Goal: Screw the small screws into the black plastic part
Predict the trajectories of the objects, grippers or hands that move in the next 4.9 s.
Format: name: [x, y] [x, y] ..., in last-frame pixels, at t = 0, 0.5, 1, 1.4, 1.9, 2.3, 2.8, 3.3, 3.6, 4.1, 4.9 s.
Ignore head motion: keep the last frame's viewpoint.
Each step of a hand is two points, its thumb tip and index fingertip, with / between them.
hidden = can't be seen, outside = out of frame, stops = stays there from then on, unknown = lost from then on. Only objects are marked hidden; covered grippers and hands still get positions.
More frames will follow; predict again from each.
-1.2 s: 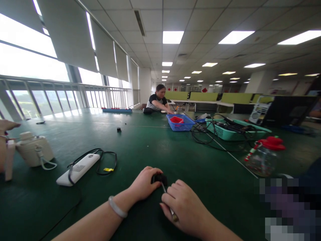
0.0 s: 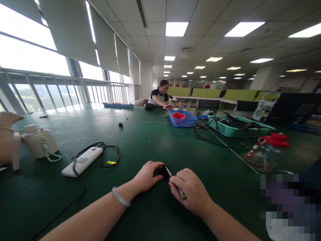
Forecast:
small silver screwdriver: [176, 183] [193, 171] [181, 182] [178, 188] [182, 180] [180, 178] [186, 165] [185, 172] [193, 166] [197, 167] [197, 168]
black plastic housing: [162, 173] [162, 174] [163, 175] [164, 177] [163, 177] [164, 175] [163, 177] [164, 177] [164, 178] [171, 186] [135, 229]
small black insert with metal contacts: hidden [169, 165] [169, 165] [169, 165] [169, 165] [169, 165] [169, 165] [173, 170] [175, 174] [181, 184] [139, 232]
left hand: [162, 177]/[165, 165] [163, 180]/[166, 167] [164, 180]/[167, 169] [165, 183]/[167, 169] [165, 184]/[168, 171] [166, 180]/[170, 169] [157, 171]/[161, 167] [171, 184]/[169, 164] [174, 182]/[170, 162] [183, 203]/[185, 176] [135, 236]/[146, 237]
right hand: [172, 182]/[171, 186] [191, 161]/[189, 174] [175, 177]/[177, 188] [170, 183]/[172, 191] [177, 174]/[177, 183] [177, 171]/[176, 181] [187, 159]/[184, 166] [187, 160]/[183, 172] [200, 155]/[193, 165] [205, 155]/[198, 165] [205, 156]/[198, 165]

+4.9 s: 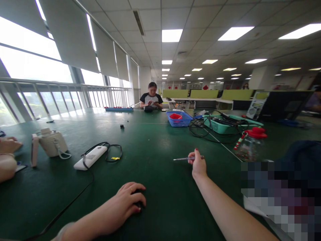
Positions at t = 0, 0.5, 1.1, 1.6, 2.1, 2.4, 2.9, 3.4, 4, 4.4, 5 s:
small silver screwdriver: [189, 159] [187, 158] [186, 159] [185, 160] [184, 160] [184, 160] [183, 160] [183, 161] [180, 155] [176, 162] [168, 171]
black plastic housing: [137, 204] [117, 198] [117, 198] [118, 199] [117, 198] [120, 204] [120, 204] [122, 205] [163, 164] stops
small black insert with metal contacts: [140, 205] [108, 184] [106, 190] hidden hidden hidden hidden hidden hidden hidden hidden
thin black plastic frame: hidden [106, 199] [106, 199] [107, 196] [107, 193] [107, 192] [113, 194] [120, 203] hidden hidden hidden
left hand: [137, 208]/[146, 209] [110, 186]/[115, 179] [108, 191]/[110, 182] [117, 191]/[117, 189] [125, 194]/[118, 197] [111, 192]/[112, 186] [105, 198]/[114, 182] [113, 208]/[124, 194] [161, 167]/[164, 160] [161, 165]/[163, 154] [161, 165]/[165, 157]
right hand: [194, 148]/[189, 156] [192, 148]/[187, 158] [190, 148]/[186, 158] [188, 149]/[185, 159] [186, 150]/[183, 159] [186, 150]/[183, 160] [186, 150]/[183, 160] [186, 150]/[182, 160] [177, 154]/[178, 156] [174, 159]/[172, 163] [165, 173]/[164, 174]

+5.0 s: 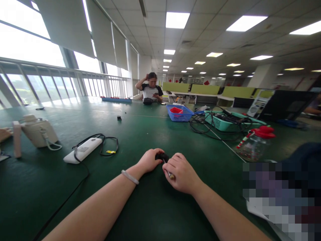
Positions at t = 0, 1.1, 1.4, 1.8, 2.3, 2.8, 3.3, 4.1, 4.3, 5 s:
small silver screwdriver: [169, 169] [173, 166] [176, 158] [181, 155] [180, 156] [180, 159] [176, 162] [178, 159] [177, 158] [186, 152]
small black insert with metal contacts: hidden hidden hidden [166, 151] [174, 148] stops
right hand: [166, 172]/[164, 172] [171, 166]/[169, 167] [174, 158]/[172, 160] [180, 152]/[177, 155] [179, 151]/[177, 157] [179, 155]/[177, 161] [174, 160]/[171, 165] [175, 156]/[173, 161] [174, 155]/[172, 161] [187, 148]/[182, 152]

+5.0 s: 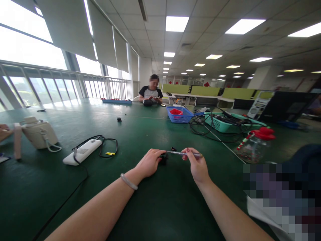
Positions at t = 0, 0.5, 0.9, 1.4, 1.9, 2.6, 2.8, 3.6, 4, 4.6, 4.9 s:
black plastic housing: [162, 160] [162, 160] [162, 159] [164, 167] [153, 192] [119, 197] [113, 199] [106, 207] [106, 207] [108, 206] [106, 208]
small black insert with metal contacts: [173, 149] [173, 149] [166, 156] [167, 167] [156, 192] [125, 195] [121, 192] [97, 193] hidden hidden hidden
left hand: [160, 158]/[166, 151] [152, 159]/[159, 154] [167, 161]/[164, 151] [167, 170]/[169, 162] [155, 195]/[159, 187] [122, 199]/[128, 187] [121, 196]/[125, 184] [96, 194]/[102, 181] [99, 203]/[110, 196] [101, 204]/[112, 196] [100, 206]/[111, 197]

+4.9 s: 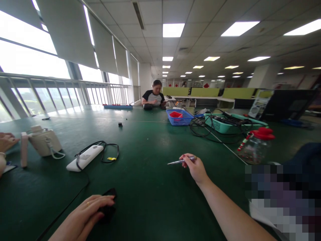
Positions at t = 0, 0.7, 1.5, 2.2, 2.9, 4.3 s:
small silver screwdriver: [182, 161] [181, 161] [181, 161] [181, 162] [181, 161] [174, 168]
black plastic housing: [107, 213] [107, 212] [109, 212] [112, 211] [110, 209] [159, 162]
thin black plastic frame: [110, 194] [110, 194] [109, 195] [113, 208] [112, 207] hidden
left hand: [102, 211]/[112, 203] [102, 212]/[110, 200] [101, 204]/[107, 188] [101, 220]/[113, 201] [99, 214]/[113, 199] [161, 165]/[162, 155]
right hand: [182, 155]/[180, 161] [182, 155]/[179, 161] [182, 155]/[179, 162] [181, 155]/[179, 162] [181, 155]/[178, 162] [170, 166]/[170, 170]

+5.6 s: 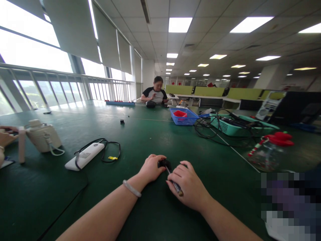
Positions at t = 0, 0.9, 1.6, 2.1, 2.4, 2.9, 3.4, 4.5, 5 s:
small silver screwdriver: [174, 181] [183, 168] [187, 165] [187, 169] [184, 171] [183, 169] [185, 169] [192, 163] [200, 161]
black plastic housing: [164, 165] [165, 164] [166, 165] [166, 166] [165, 166] [166, 167] [168, 165] [167, 166] [170, 174]
small black insert with metal contacts: hidden hidden [186, 157] [186, 157] [186, 157] [186, 157] [186, 157] [175, 165] [178, 176]
left hand: [164, 168]/[166, 158] [165, 168]/[167, 156] [165, 168]/[168, 158] [164, 169]/[168, 158] [164, 170]/[167, 159] [165, 171]/[168, 160] [164, 166]/[170, 157] [171, 168]/[169, 154] [178, 177]/[178, 171]
right hand: [170, 180]/[169, 183] [180, 164]/[178, 169] [186, 159]/[183, 167] [183, 162]/[180, 170] [180, 165]/[178, 173] [179, 165]/[178, 172] [183, 162]/[180, 169] [192, 155]/[188, 163] [206, 153]/[199, 160]

